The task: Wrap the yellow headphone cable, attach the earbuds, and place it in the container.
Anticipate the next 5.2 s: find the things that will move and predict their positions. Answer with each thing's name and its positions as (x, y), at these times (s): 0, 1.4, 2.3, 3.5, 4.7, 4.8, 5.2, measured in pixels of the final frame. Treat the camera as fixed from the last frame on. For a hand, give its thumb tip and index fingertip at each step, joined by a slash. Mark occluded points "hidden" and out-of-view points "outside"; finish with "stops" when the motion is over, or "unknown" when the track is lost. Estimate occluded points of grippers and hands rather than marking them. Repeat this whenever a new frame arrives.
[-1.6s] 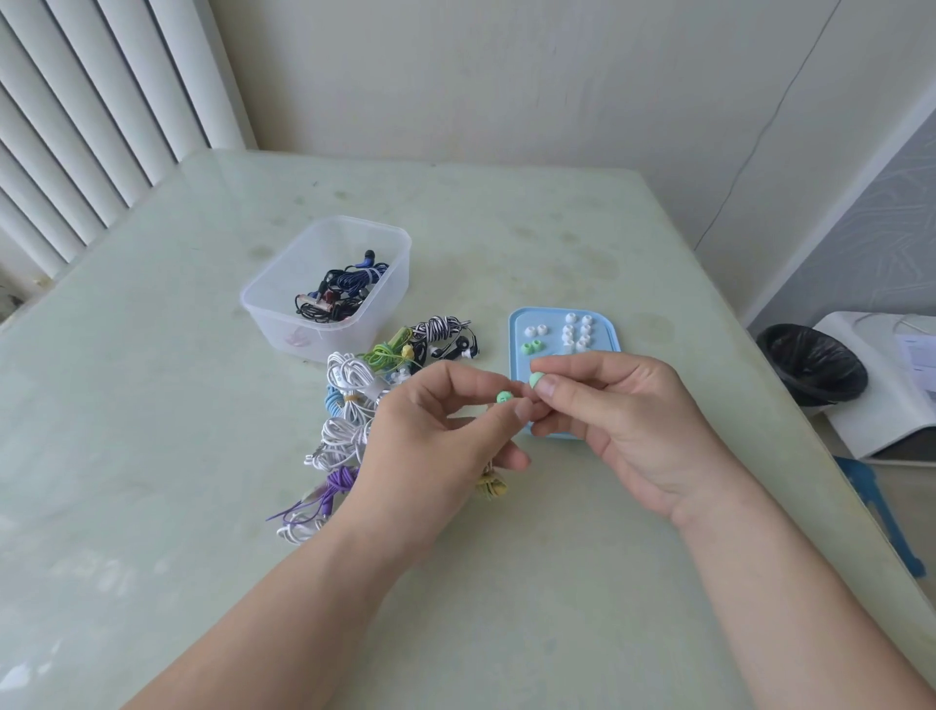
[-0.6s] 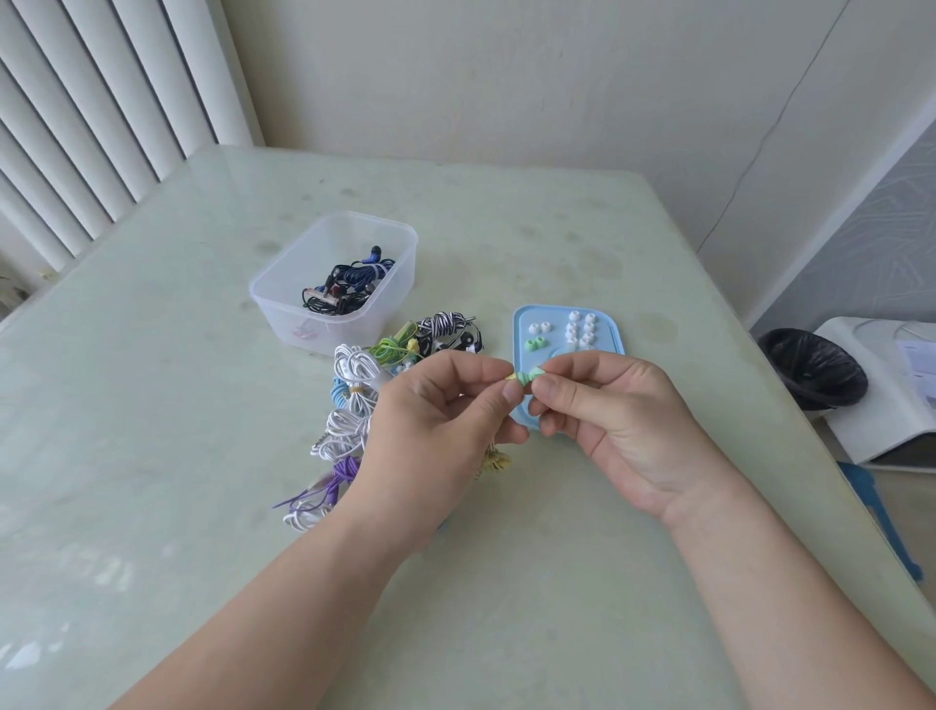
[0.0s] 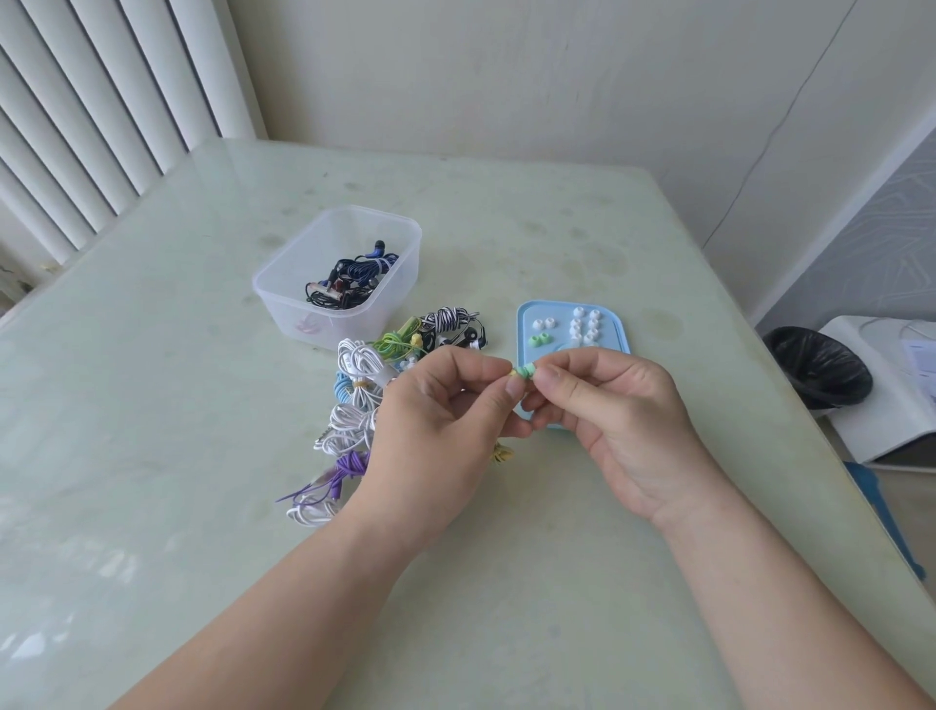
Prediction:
yellow earphones: (500, 451) (507, 477) (509, 464) (504, 446) (519, 444) (520, 446) (517, 393)
green ear tip: (526, 370) (490, 390) (523, 398) (529, 373) (515, 370) (517, 365) (489, 294)
left hand: (518, 386)/(510, 387) (538, 407)/(504, 382) (538, 421)/(517, 380) (516, 384)/(527, 375) (516, 391)/(526, 354) (516, 389)/(523, 356) (496, 322)/(493, 293)
right hand: (534, 383)/(531, 377) (593, 381)/(592, 383) (535, 389)/(535, 382) (546, 387)/(534, 373) (551, 387)/(528, 363) (559, 375)/(542, 347) (488, 420)/(486, 385)

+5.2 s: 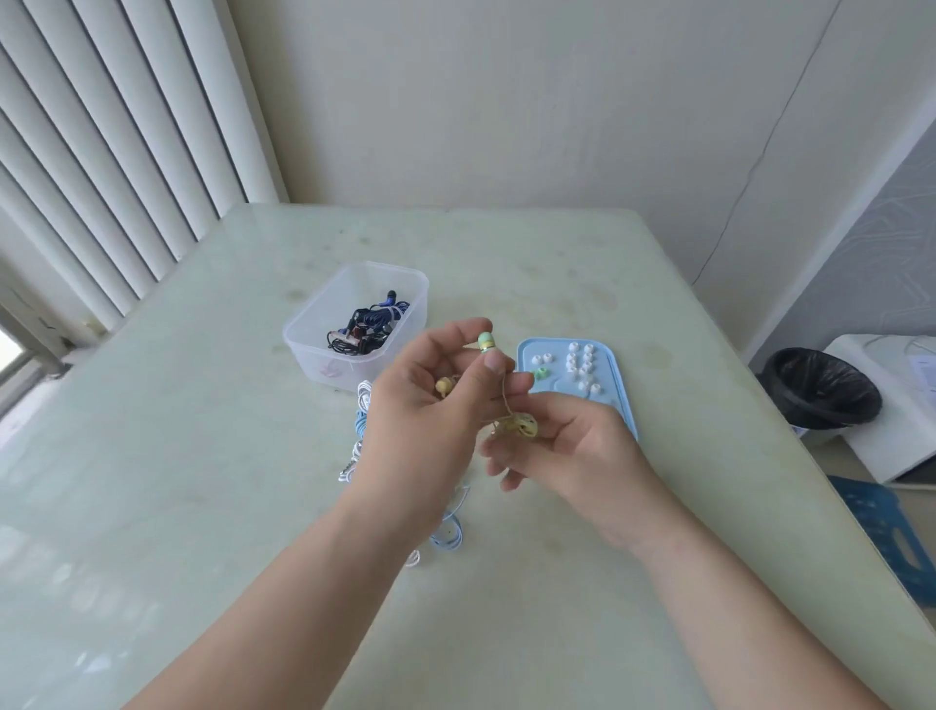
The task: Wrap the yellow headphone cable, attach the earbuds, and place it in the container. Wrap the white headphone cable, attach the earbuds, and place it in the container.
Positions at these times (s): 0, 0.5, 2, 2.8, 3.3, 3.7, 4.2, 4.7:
yellow earphones: (512, 422) (430, 348) (382, 321) stops
white earphones: (388, 449) (388, 449) (393, 470) (372, 379) (447, 447) (398, 434) (383, 415) (356, 429)
green ear tip: (486, 338) (424, 297) (391, 297) stops
left hand: (493, 361)/(489, 336) (429, 309)/(422, 287) (380, 466)/(417, 446) (426, 328)/(399, 354) (406, 401)/(419, 395) (396, 379)/(399, 380) (365, 328)/(381, 304) (356, 315)/(372, 342)
right hand: (490, 447)/(488, 416) (444, 261)/(433, 350) (438, 446)/(442, 465) (406, 414)/(401, 339) (454, 405)/(451, 408) (450, 372)/(436, 392) (440, 347)/(448, 322) (427, 345)/(410, 341)

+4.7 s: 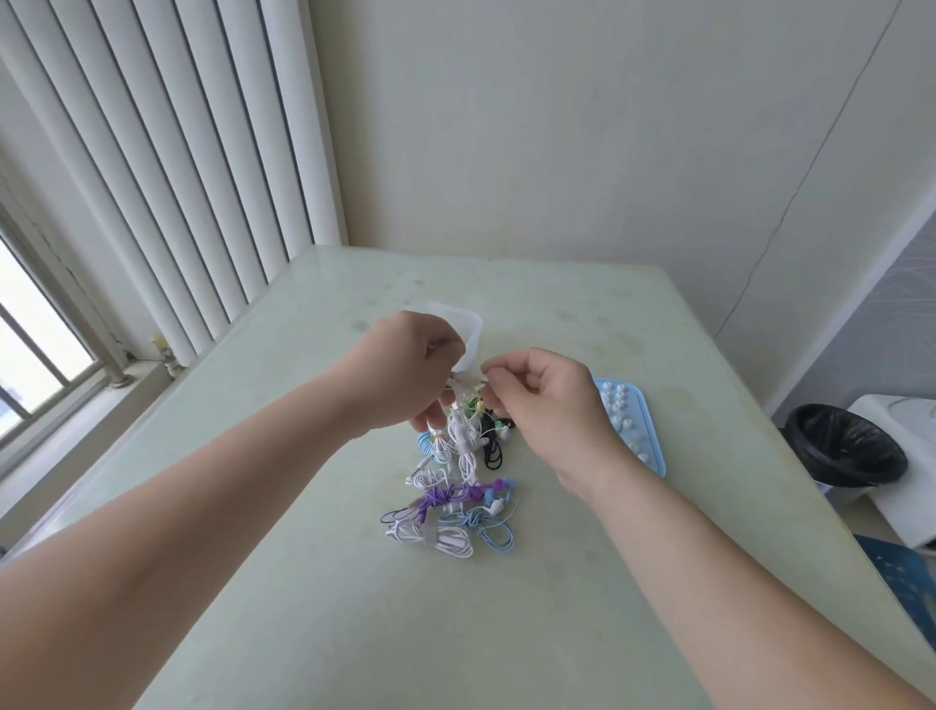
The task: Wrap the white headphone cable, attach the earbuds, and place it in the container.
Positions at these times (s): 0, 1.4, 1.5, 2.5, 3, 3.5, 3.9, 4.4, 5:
white earphones: (464, 432) (570, 460) (581, 479) (599, 476) (609, 463) (607, 453) (600, 444) stops
white ear tip: hidden hidden hidden hidden hidden (621, 426) (605, 425) (601, 420) (590, 420)
left hand: (443, 348)/(451, 371) (600, 421)/(601, 416) (602, 431)/(614, 422) (598, 467)/(597, 457) (607, 453)/(611, 458) (600, 447)/(606, 444) (595, 434)/(596, 429) (588, 429)/(583, 425) (585, 428)/(580, 430)
right hand: (495, 376)/(484, 372) (607, 459)/(587, 434) (623, 463)/(603, 444) (626, 495)/(617, 484) (657, 452)/(657, 450) (623, 427)/(623, 417) (611, 429)/(604, 422) (607, 434)/(600, 420) (599, 430)/(591, 422)

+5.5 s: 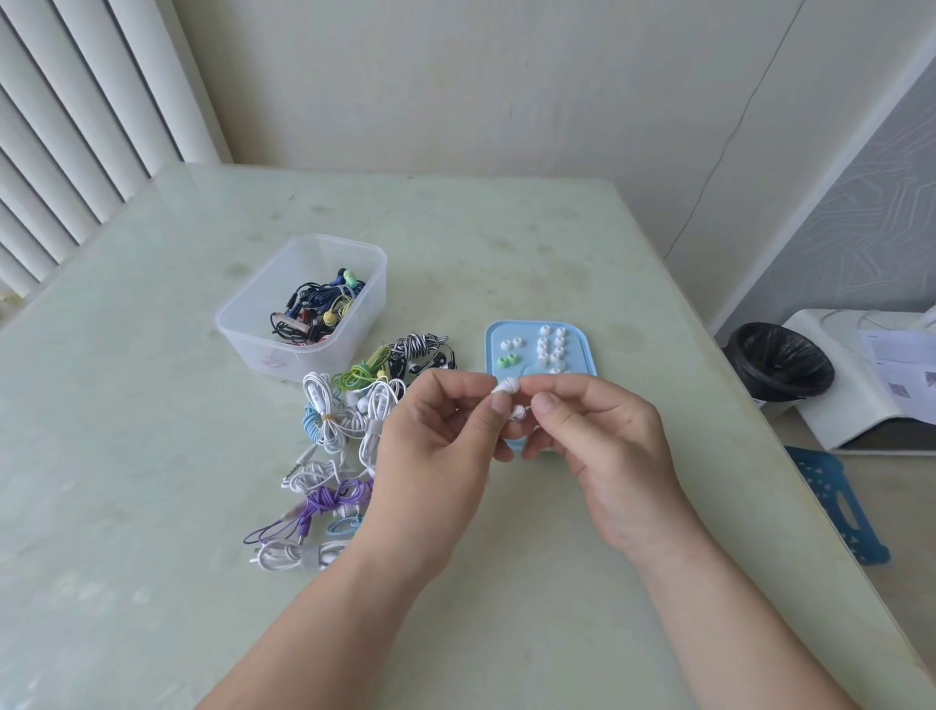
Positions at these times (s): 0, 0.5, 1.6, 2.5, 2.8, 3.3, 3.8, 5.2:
white earphones: (512, 407) (492, 480) (474, 471) (491, 468) (502, 451) (508, 452) (457, 436) (479, 464)
white ear tip: hidden hidden (509, 377) (503, 399) (514, 393) (503, 388) (433, 361) hidden
left hand: (502, 400)/(497, 398) (521, 422)/(514, 390) (490, 403)/(487, 386) (515, 412)/(502, 406) (499, 405)/(508, 384) (505, 411)/(509, 372) (443, 375)/(441, 354) (472, 392)/(473, 389)
right hand: (541, 406)/(520, 392) (600, 384)/(591, 380) (520, 386)/(510, 384) (519, 399)/(504, 401) (530, 391)/(517, 395) (546, 399)/(510, 387) (516, 451)/(500, 413) (514, 399)/(510, 394)

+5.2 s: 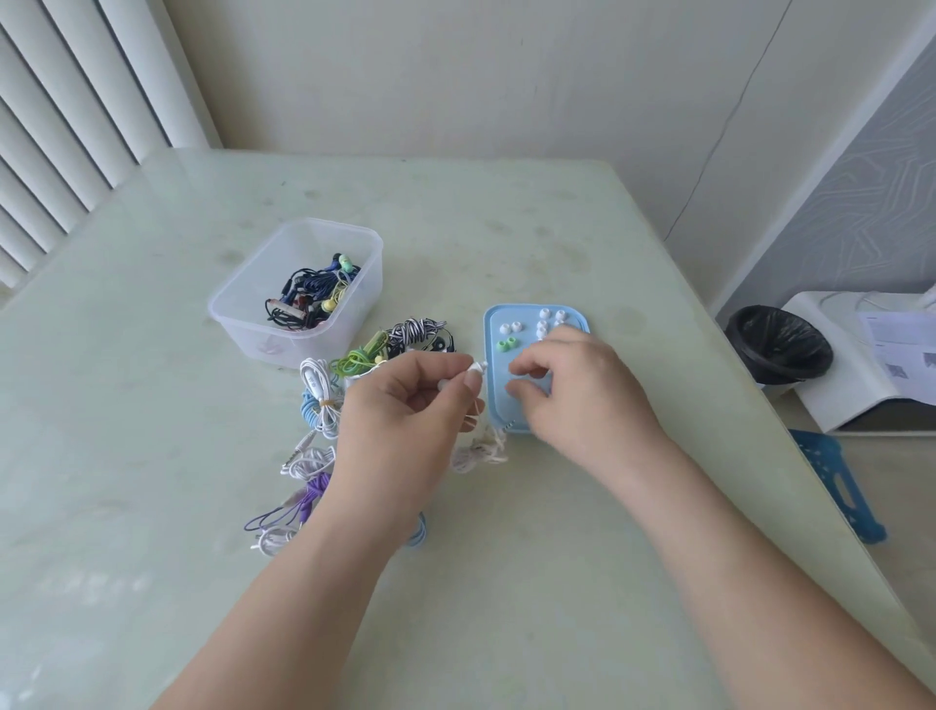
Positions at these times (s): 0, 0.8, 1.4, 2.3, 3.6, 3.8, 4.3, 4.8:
white earphones: (480, 447) (490, 443) (489, 446) (486, 448) (495, 441) (497, 439) (493, 435) (446, 405)
white ear tip: hidden (512, 363) (502, 368) (487, 369) (494, 360) (494, 363) (485, 356) (426, 283)
left hand: (472, 375)/(473, 372) (480, 378)/(483, 373) (485, 380)/(488, 374) (480, 378)/(482, 376) (476, 377)/(482, 371) (481, 377)/(489, 375) (473, 373)/(479, 368) (413, 305)/(414, 305)
right hand: (515, 382)/(510, 377) (518, 370)/(515, 359) (515, 380)/(503, 369) (499, 383)/(492, 370) (514, 366)/(506, 348) (508, 368)/(499, 354) (514, 377)/(498, 353) (437, 451)/(418, 366)

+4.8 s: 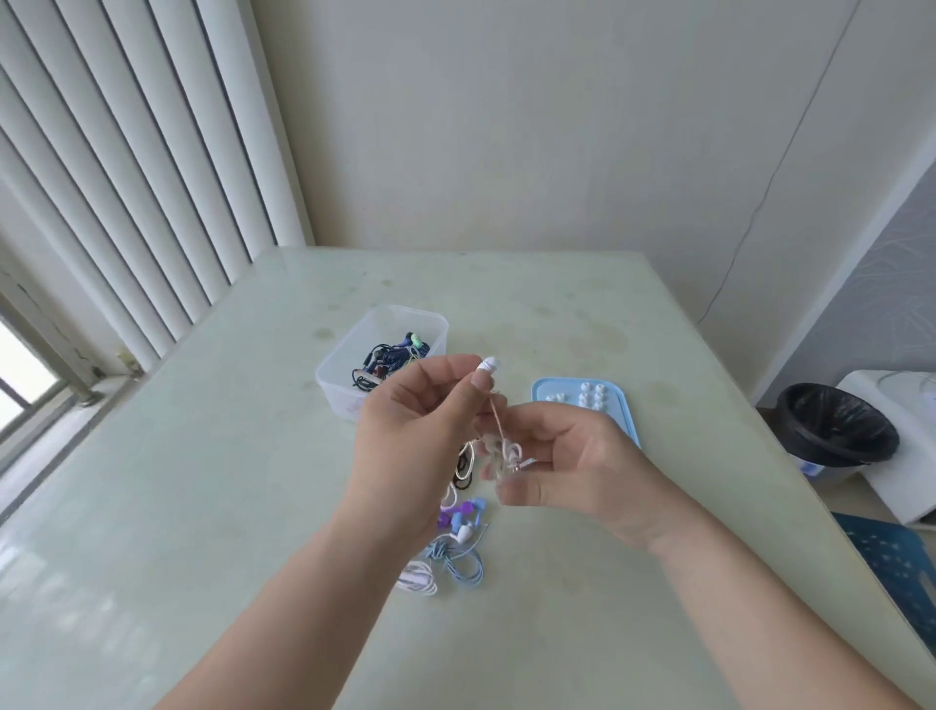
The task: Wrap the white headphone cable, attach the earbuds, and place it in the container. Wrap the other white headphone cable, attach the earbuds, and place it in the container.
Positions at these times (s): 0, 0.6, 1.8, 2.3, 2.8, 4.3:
white earphones: (506, 455) (391, 335) (369, 371) stops
white earphones: hidden (447, 460) (443, 445) (440, 391) (483, 519) (519, 568)
left hand: (482, 378)/(481, 378) (389, 324)/(381, 320) (434, 452)/(431, 427) (439, 370)/(488, 378) (536, 454)/(544, 454) (572, 511)/(590, 505)
right hand: (498, 493)/(483, 425) (389, 350)/(407, 287) (501, 495)/(491, 459) (495, 467)/(514, 392) (564, 459)/(542, 466) (586, 504)/(584, 487)

